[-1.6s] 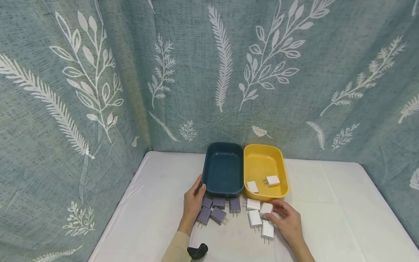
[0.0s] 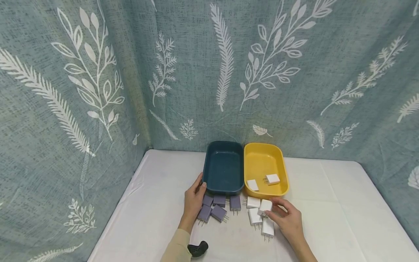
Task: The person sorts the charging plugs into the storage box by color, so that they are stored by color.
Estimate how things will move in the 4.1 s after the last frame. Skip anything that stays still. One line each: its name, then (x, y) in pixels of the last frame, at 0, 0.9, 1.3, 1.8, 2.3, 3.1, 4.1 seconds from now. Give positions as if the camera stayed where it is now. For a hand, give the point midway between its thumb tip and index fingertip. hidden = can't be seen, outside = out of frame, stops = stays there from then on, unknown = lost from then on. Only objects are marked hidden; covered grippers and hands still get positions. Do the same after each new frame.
white charging plug: (265, 207) (266, 197) (268, 194) (270, 189) stops
right hand: (258, 203) (260, 195) (262, 192) (264, 187) (266, 184) stops

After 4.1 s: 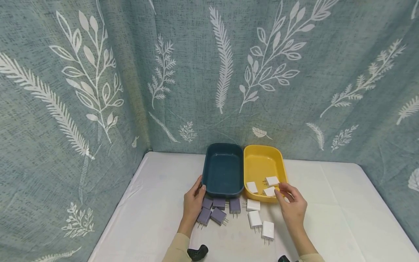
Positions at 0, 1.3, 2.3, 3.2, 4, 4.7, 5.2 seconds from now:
right hand: (267, 185) (266, 190) (265, 196) (260, 202) (254, 204) (249, 207) (248, 209)

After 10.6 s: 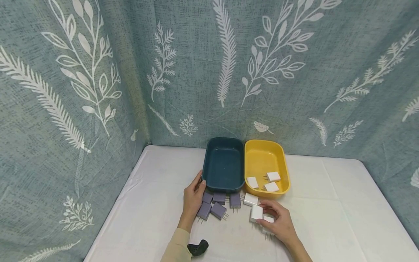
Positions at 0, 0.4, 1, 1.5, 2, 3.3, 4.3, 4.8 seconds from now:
white charging plug: (257, 213) (256, 212) (255, 212) (254, 211) (254, 208) (258, 199) (259, 191) (260, 186)
right hand: (248, 208) (249, 208) (247, 207) (246, 207) (247, 204) (251, 197) (253, 189) (254, 184)

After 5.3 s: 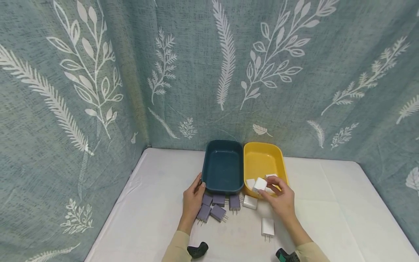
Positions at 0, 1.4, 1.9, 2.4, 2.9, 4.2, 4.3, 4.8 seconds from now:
white charging plug: (260, 185) (260, 171) (259, 167) (257, 166) (253, 174) (251, 163) stops
right hand: (253, 183) (255, 167) (254, 164) (252, 163) (253, 159) (254, 168) (254, 169) (253, 174)

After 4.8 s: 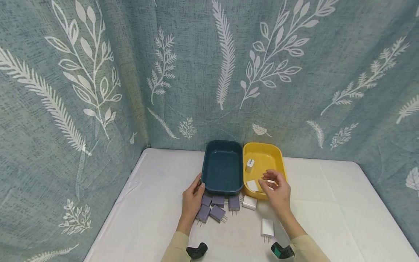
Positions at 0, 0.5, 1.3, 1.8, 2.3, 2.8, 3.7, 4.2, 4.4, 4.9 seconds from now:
right hand: (252, 174) (252, 179) (252, 184) (257, 190) (253, 196) (249, 198) (244, 203) stops

